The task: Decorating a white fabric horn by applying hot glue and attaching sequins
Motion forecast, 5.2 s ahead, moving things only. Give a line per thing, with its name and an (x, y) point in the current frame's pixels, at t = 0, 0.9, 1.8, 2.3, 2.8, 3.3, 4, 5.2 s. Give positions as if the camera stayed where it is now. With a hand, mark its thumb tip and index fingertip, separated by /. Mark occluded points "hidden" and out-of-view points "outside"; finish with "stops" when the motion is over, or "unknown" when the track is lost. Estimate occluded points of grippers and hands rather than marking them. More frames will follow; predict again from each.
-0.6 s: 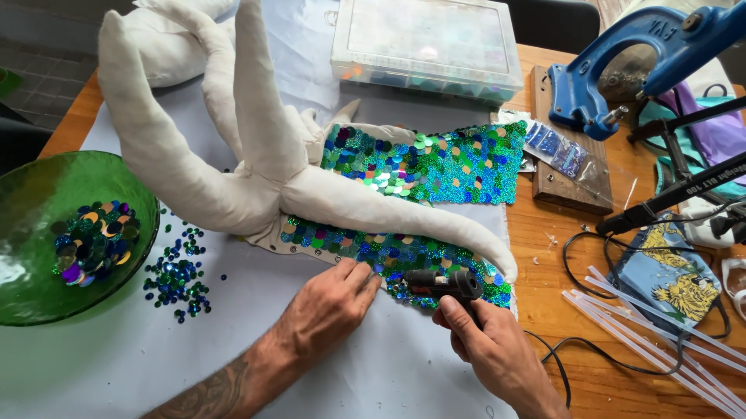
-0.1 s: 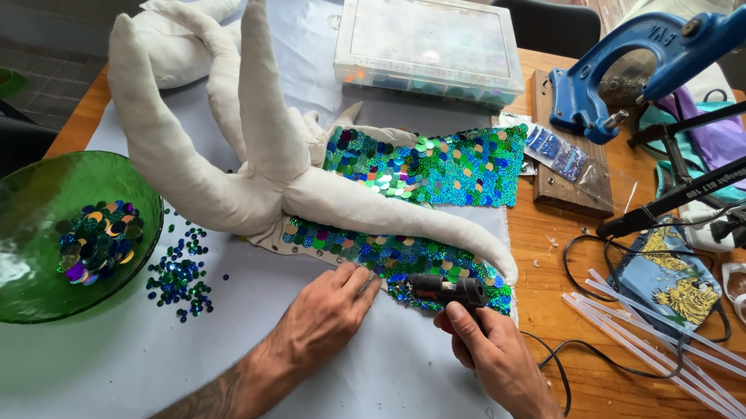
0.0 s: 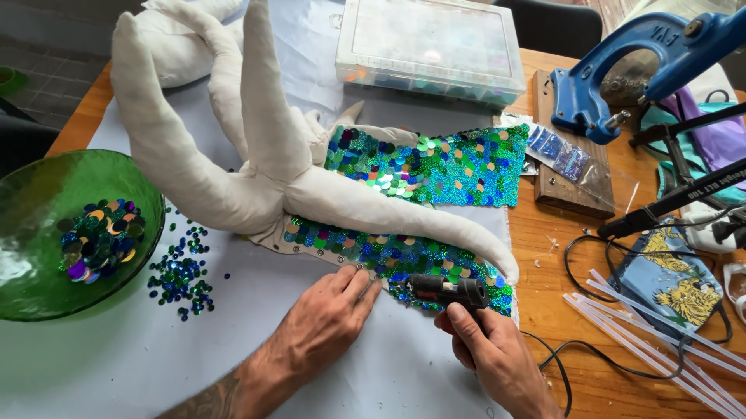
black hot glue gun: (450, 291) (463, 299) (430, 279) (436, 283) (447, 292) (453, 294) (431, 242) (454, 250)
left hand: (360, 296)/(380, 276) (228, 274)/(233, 269) (385, 276)/(384, 273) (385, 277)/(379, 277) (362, 290)/(379, 284) (364, 295)/(383, 281) (368, 299)/(381, 282) (346, 305)/(372, 299)
right hand: (454, 306)/(436, 334) (466, 316)/(448, 319) (429, 291)/(429, 327) (435, 295)/(432, 331) (449, 307)/(440, 341) (457, 311)/(436, 334) (419, 272)/(403, 249) (444, 278)/(422, 264)

